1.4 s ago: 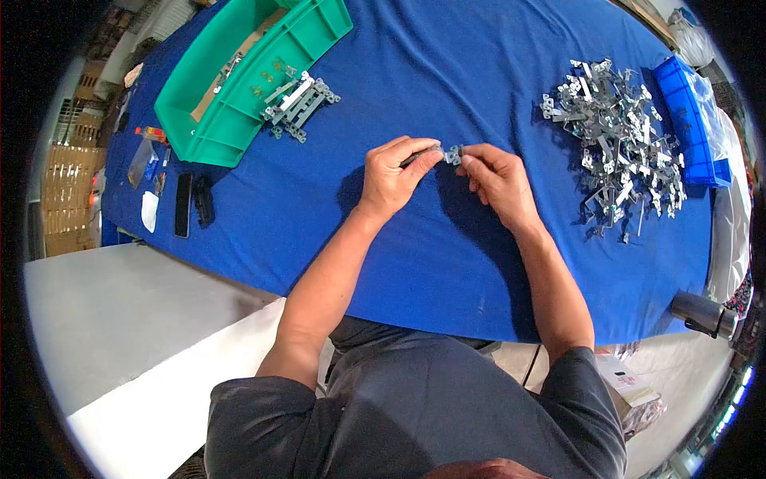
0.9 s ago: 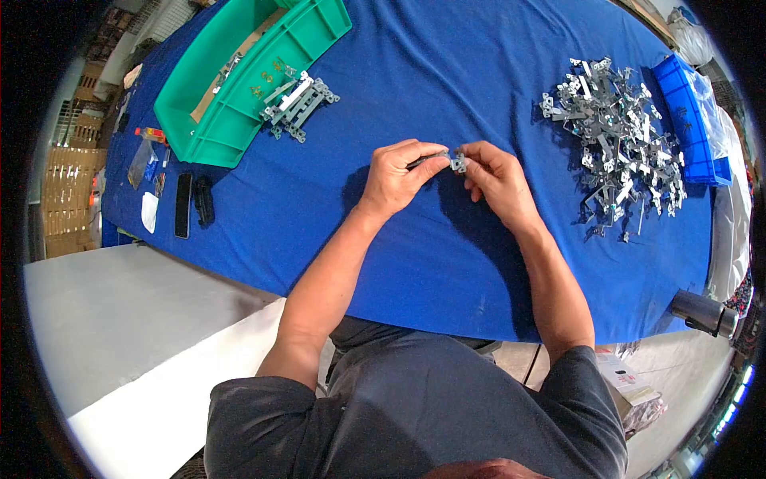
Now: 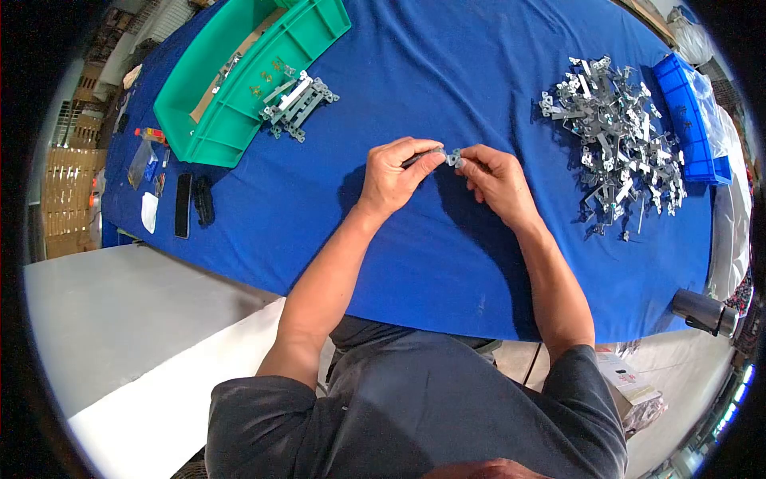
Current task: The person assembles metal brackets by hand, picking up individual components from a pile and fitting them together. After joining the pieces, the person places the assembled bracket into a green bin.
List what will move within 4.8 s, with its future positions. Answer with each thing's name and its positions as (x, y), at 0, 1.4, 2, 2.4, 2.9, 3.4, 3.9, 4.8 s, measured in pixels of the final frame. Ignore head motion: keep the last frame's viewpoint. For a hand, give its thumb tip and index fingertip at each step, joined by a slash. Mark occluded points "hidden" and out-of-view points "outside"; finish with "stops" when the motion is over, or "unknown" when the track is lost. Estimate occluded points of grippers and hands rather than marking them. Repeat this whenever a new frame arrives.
left hand: (441, 158)/(436, 146) (430, 145)/(427, 144) (443, 156)/(438, 149) (431, 145)/(427, 146) (440, 154)/(437, 146) (432, 146)/(429, 145) (444, 156)/(439, 150) (443, 155)/(440, 148)

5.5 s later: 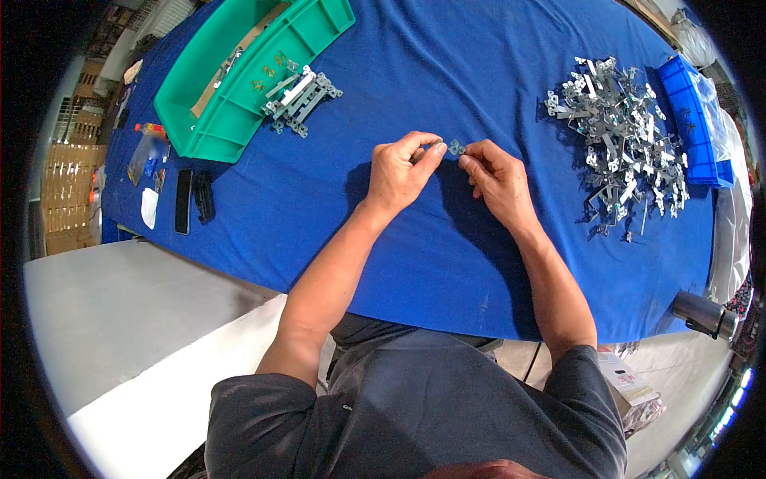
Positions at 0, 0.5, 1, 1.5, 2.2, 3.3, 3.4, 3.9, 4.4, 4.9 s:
grey metal bracket: (449, 147) (450, 149) (435, 137) (411, 148) (442, 153) (447, 154) (451, 161) (442, 147) (452, 160) (442, 147)
left hand: (440, 147)/(438, 143) (447, 148)/(443, 138) (366, 117)/(430, 116) (413, 132)/(423, 132) (436, 155)/(445, 135) (453, 167)/(447, 146) (455, 171)/(450, 151) (445, 156)/(439, 136) (455, 171)/(452, 149) (445, 158)/(441, 137)
right hand: (462, 159)/(463, 159) (474, 152)/(475, 147) (471, 156)/(477, 149) (457, 163)/(453, 158) (461, 163)/(460, 160) stops

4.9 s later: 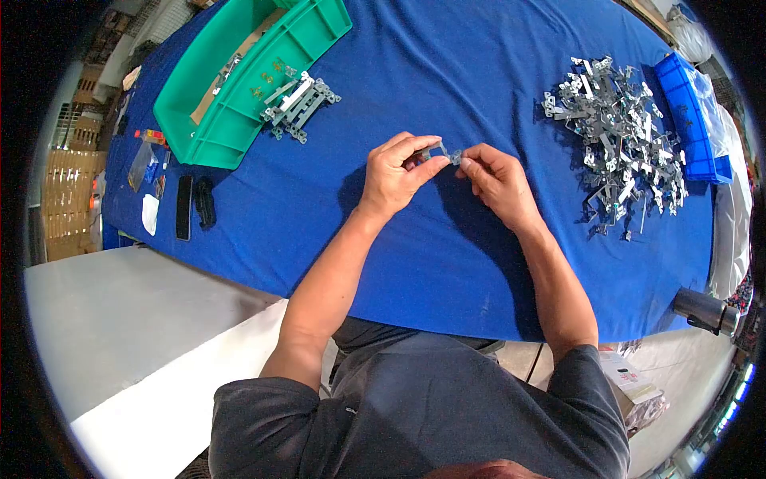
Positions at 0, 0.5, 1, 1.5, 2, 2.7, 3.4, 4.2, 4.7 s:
grey metal bracket: (440, 151) (448, 158) (447, 155) (444, 152) (451, 168) (447, 158) stops
left hand: (444, 162)/(439, 141) (450, 170)/(445, 148) (448, 166)/(441, 144) (446, 164)/(441, 142) (455, 179)/(452, 157) (449, 170)/(444, 148) stops
right hand: (462, 160)/(457, 164) (470, 156)/(458, 157) (475, 148)/(467, 155) (463, 162)/(458, 166) (468, 156)/(463, 162) (465, 159)/(457, 159) (462, 162)/(458, 168) (467, 155)/(460, 162) (463, 162)/(457, 165)

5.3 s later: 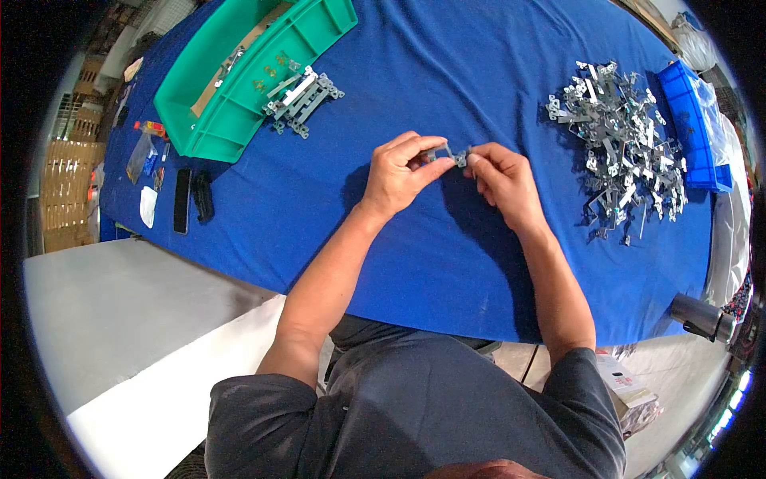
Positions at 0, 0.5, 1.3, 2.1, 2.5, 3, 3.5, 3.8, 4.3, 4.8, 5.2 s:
grey metal bracket: (448, 152) (446, 152) (445, 151) (447, 153) (450, 157) (455, 163) (442, 146) (444, 148) (456, 167) (442, 144) (443, 146)
left hand: (450, 164)/(444, 141) (449, 164)/(443, 142) (448, 163)/(442, 144) (449, 166)/(444, 143) (450, 168)/(450, 150) (447, 171)/(451, 153) (438, 155)/(439, 139) (441, 160)/(442, 142) (448, 177)/(453, 160) (442, 152)/(436, 136) (443, 156)/(442, 136)

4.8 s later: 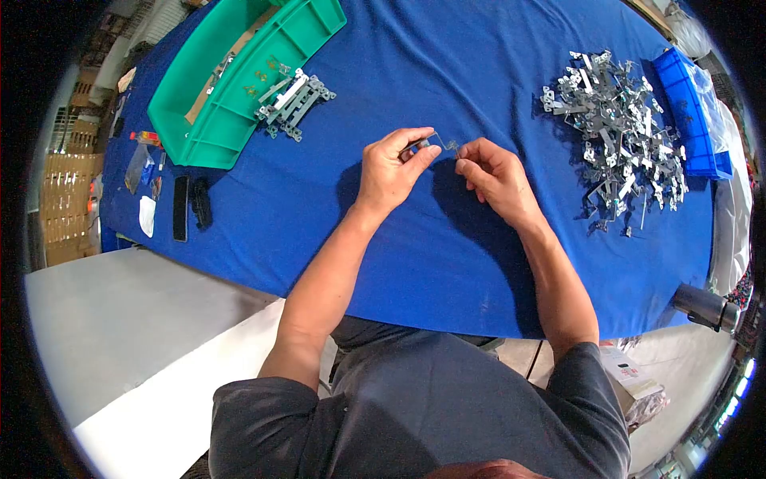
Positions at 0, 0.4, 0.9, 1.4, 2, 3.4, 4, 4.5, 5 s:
left hand: (436, 149)/(429, 133) (437, 154)/(434, 133) (436, 152)/(433, 134) (439, 155)/(436, 137) (441, 162)/(440, 139) (438, 153)/(436, 133) (446, 165)/(445, 145) (437, 148)/(431, 136) (442, 158)/(441, 137)
right hand: (459, 162)/(459, 163) (460, 161)/(459, 162) (460, 162)/(461, 163) (460, 161)/(461, 162) (476, 143)/(471, 147) (460, 160)/(458, 158) (466, 152)/(466, 154) (459, 160)/(459, 158) (459, 155)/(460, 153)

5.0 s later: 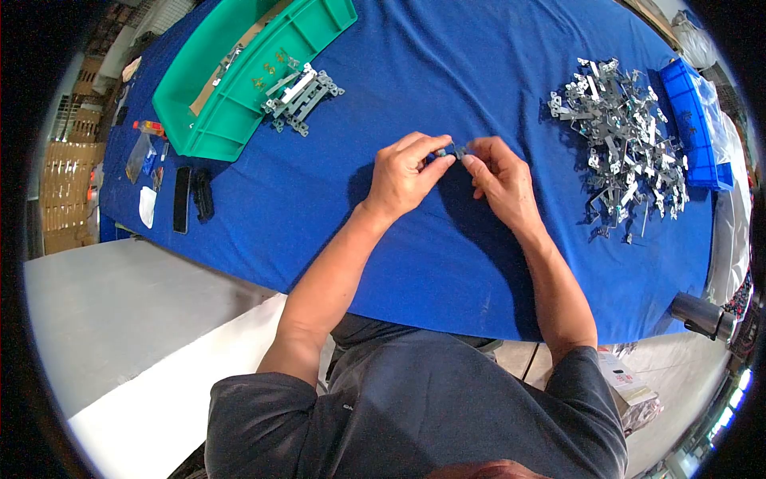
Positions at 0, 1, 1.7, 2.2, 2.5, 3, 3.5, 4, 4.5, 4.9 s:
right hand: (467, 156)/(467, 154) (468, 159)/(470, 156) (483, 146)/(479, 150) (467, 159)/(469, 157) (467, 162)/(469, 159) (468, 157)/(472, 151) (466, 159)/(466, 160) (474, 149)/(476, 144) (467, 159)/(468, 159) (467, 160)/(470, 155)

